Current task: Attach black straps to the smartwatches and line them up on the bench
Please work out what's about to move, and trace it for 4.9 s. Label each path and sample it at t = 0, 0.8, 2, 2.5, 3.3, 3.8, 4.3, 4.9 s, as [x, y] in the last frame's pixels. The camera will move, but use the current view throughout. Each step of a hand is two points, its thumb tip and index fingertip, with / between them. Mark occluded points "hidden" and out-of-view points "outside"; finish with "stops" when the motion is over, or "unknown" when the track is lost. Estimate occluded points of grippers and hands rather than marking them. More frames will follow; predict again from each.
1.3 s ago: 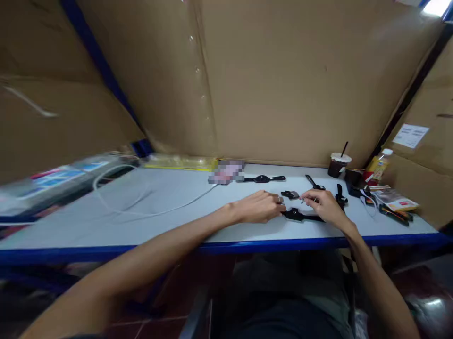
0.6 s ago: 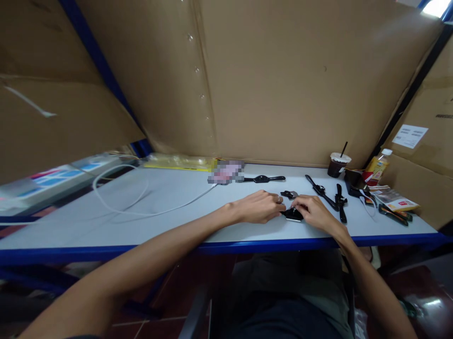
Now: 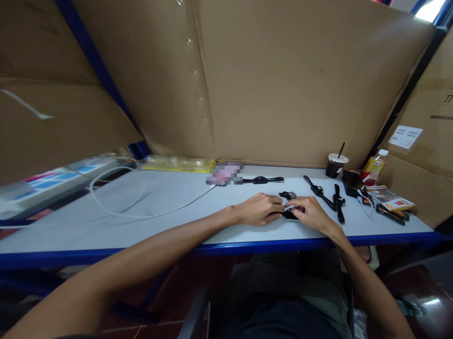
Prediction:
left hand: [281, 214]/[282, 215] [284, 215]/[281, 213] [284, 217]/[281, 214] [285, 219]/[278, 217] stops
right hand: [295, 209]/[284, 210] [293, 208]/[292, 211] [295, 206]/[295, 209] [295, 207]/[294, 206] [292, 209]/[295, 213] [297, 209]/[296, 212] [293, 210]/[292, 213] [296, 208]/[294, 206]

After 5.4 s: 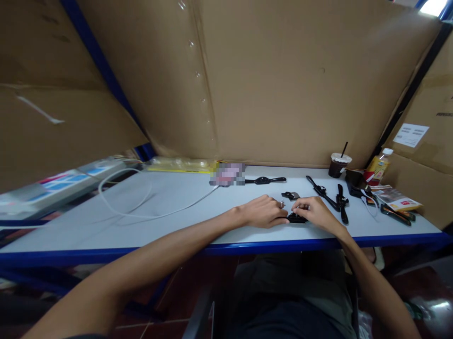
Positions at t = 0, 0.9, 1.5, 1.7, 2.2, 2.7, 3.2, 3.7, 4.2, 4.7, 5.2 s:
left hand: [289, 221]/[279, 219] [289, 222]/[278, 219] [288, 221]/[278, 218] [288, 221]/[278, 219] [288, 222]/[278, 219] [288, 222]/[279, 219] [286, 221]/[281, 215] [284, 220]/[288, 214] [287, 222]/[284, 216] stops
right hand: [294, 210]/[292, 213] [298, 208]/[299, 216] [292, 207]/[294, 213] [296, 208]/[301, 217] [296, 208]/[299, 217] [296, 208]/[304, 219] [309, 224]/[298, 215] [306, 221]/[297, 215] [308, 223]/[301, 218] [307, 222]/[298, 214] [306, 211]/[288, 211]

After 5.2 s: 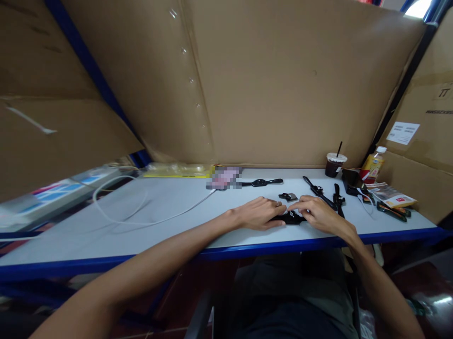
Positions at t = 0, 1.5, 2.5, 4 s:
right hand: [303, 211]/[286, 212] [301, 212]/[287, 212] [292, 214]/[289, 212] [306, 207]/[305, 209]

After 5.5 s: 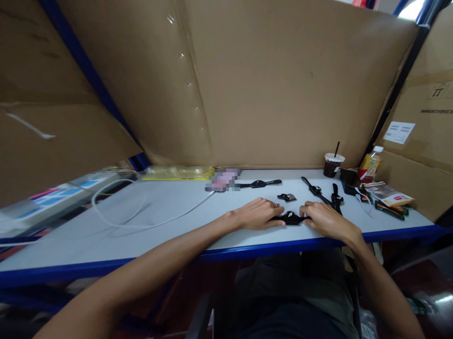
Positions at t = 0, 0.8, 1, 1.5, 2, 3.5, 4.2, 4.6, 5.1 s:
black watch-shaped tool with two strap-like handles: [292, 218] [305, 223] [310, 222] [318, 211] [309, 193] stops
black watch-shaped tool with two strap-like handles: [258, 184] [258, 184] [258, 184] [258, 184] [258, 184] [283, 208] [289, 218] stops
left hand: [287, 223]/[274, 219] [285, 221]/[279, 214] [285, 220]/[284, 210] [284, 220]/[286, 210] [285, 221]/[286, 211] [278, 211]/[283, 212] [282, 221]/[289, 213] [280, 219]/[285, 212] [280, 219]/[285, 214]
right hand: [309, 219]/[302, 219] [324, 229]/[318, 228] [330, 228]/[323, 226] [334, 218]/[326, 221] [316, 197]/[314, 198] [313, 208]/[308, 208] [297, 207]/[287, 199] [319, 204]/[316, 204] [334, 222]/[329, 221]

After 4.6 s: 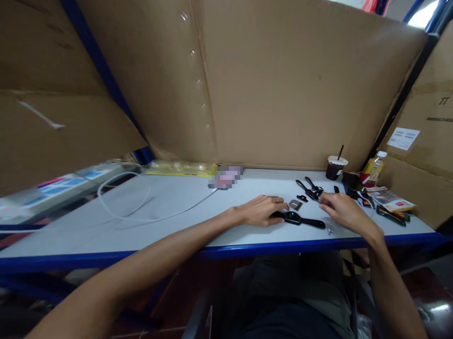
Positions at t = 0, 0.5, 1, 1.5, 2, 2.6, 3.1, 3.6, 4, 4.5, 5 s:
small grey square metal plate: [295, 204] [295, 204] [295, 204] [300, 210] [306, 213] [312, 210] [297, 213] [296, 216] stops
small silver thumb screw: [330, 231] [330, 224] [299, 201] [297, 201] stops
right hand: [321, 206]/[318, 206] [335, 225]/[330, 224] [306, 206]/[295, 203] [310, 212]/[297, 215] [310, 212]/[300, 213] [310, 216]/[306, 206] [297, 210]/[300, 215] [298, 211]/[304, 218] [297, 212]/[301, 218] [297, 212]/[301, 218] [311, 196]/[305, 196]

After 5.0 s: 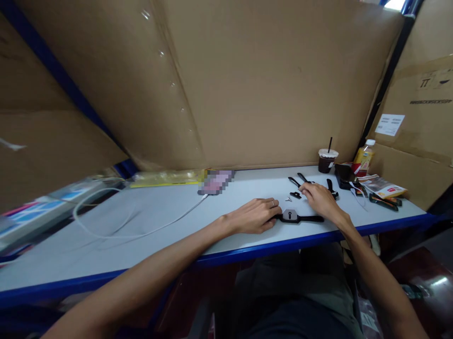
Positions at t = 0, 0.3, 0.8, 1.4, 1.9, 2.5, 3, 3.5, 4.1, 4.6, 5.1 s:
small black cap piece: [295, 195] [298, 200] [303, 203] [289, 209] [290, 214] [290, 214] [290, 214] [290, 214] hidden hidden hidden
small silver thumb screw: [288, 200] [288, 200] [288, 200] [288, 200] [288, 200] [306, 201] [309, 204] [294, 205] [286, 210] [283, 210] hidden
right hand: [304, 192]/[298, 192] [304, 201]/[296, 203] [307, 204]/[309, 205] [294, 205]/[295, 208] [296, 199]/[290, 201] [308, 202]/[301, 204] [317, 204]/[308, 206] [297, 205]/[291, 207] [291, 209]/[286, 212] [291, 207]/[282, 212] [290, 204]/[283, 205]

